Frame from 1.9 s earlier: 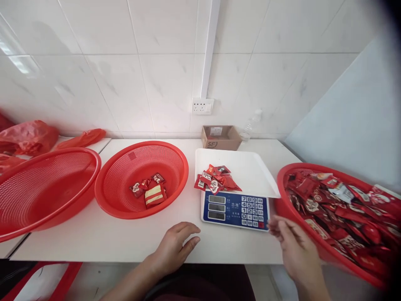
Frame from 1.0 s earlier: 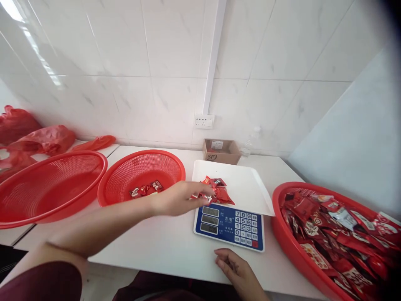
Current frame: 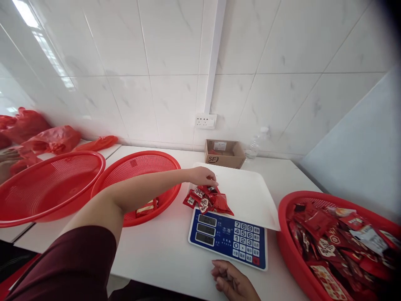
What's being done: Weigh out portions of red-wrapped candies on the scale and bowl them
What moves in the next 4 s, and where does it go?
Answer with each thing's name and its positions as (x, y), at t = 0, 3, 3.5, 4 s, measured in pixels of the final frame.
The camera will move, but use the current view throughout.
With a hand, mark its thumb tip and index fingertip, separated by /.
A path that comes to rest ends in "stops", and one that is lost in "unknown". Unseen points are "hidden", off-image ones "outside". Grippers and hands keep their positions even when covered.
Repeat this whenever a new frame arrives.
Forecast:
red plastic colander basket: (48, 188) (122, 154) (146, 167) hidden
left hand: (219, 185)/(214, 186) (136, 168)/(135, 162) (122, 191)/(135, 189) unknown

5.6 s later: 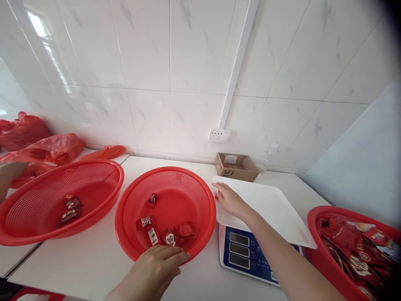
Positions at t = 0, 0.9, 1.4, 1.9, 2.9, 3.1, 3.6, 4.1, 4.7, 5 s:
red plastic colander basket: (165, 214) (154, 194) stops
pink and red square packet: hidden hidden hidden hidden hidden hidden hidden outside (251, 197) (259, 197)
handful of small red candy packets: hidden hidden hidden hidden hidden hidden hidden outside (260, 212) (272, 219)
right hand: (216, 193)/(208, 185) (288, 239)/(276, 218) outside/(346, 278) (345, 268)/(329, 237) unknown

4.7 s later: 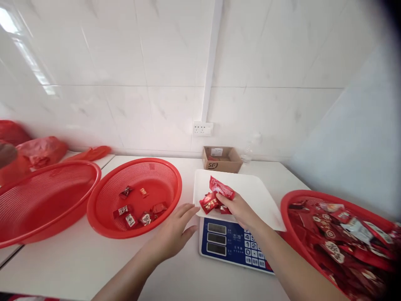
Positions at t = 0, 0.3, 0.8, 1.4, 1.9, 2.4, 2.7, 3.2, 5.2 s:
pink and red square packet: (221, 188) (231, 187) (227, 202) (226, 193) (219, 199) (214, 195) (211, 199) (212, 204) (212, 204)
handful of small red candy packets: (211, 203) (220, 209) stops
left hand: (194, 225)/(201, 209) (205, 221)/(207, 201) (215, 217)/(214, 195) (218, 187)/(222, 192) (218, 192)/(219, 191) (207, 195)/(214, 194) (215, 213)/(223, 211) outside/(266, 222) (193, 239)/(197, 224)
right hand: (216, 189)/(214, 190) (223, 189)/(221, 187) (224, 213)/(218, 195) (229, 192)/(225, 188) (250, 182)/(245, 183) (276, 181)/(255, 182) (283, 181)/(253, 179) (281, 199)/(259, 181) unknown

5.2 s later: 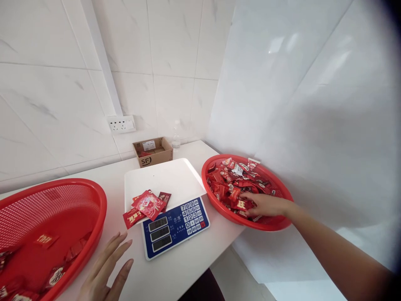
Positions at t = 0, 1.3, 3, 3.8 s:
left hand: (127, 261)/(130, 241) (109, 278)/(116, 259) (126, 277)/(133, 260) unknown

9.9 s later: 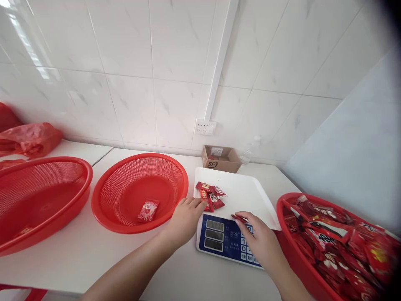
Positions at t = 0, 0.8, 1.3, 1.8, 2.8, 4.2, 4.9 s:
handful of small red candy packets: (210, 197) (210, 197) (204, 191) (204, 188) (152, 199) stops
dark red snack packet: (241, 218) (209, 225) hidden hidden hidden (162, 208) (162, 208)
left hand: (196, 212)/(208, 205) (214, 223)/(216, 210) (173, 207)/(173, 191) (174, 226)/(178, 208) unknown
right hand: (237, 217)/(234, 216) (210, 220)/(203, 215) (198, 199)/(199, 184) (203, 189)/(203, 184) (229, 197)/(227, 182) (326, 260)/(322, 238) (355, 249)/(335, 241)

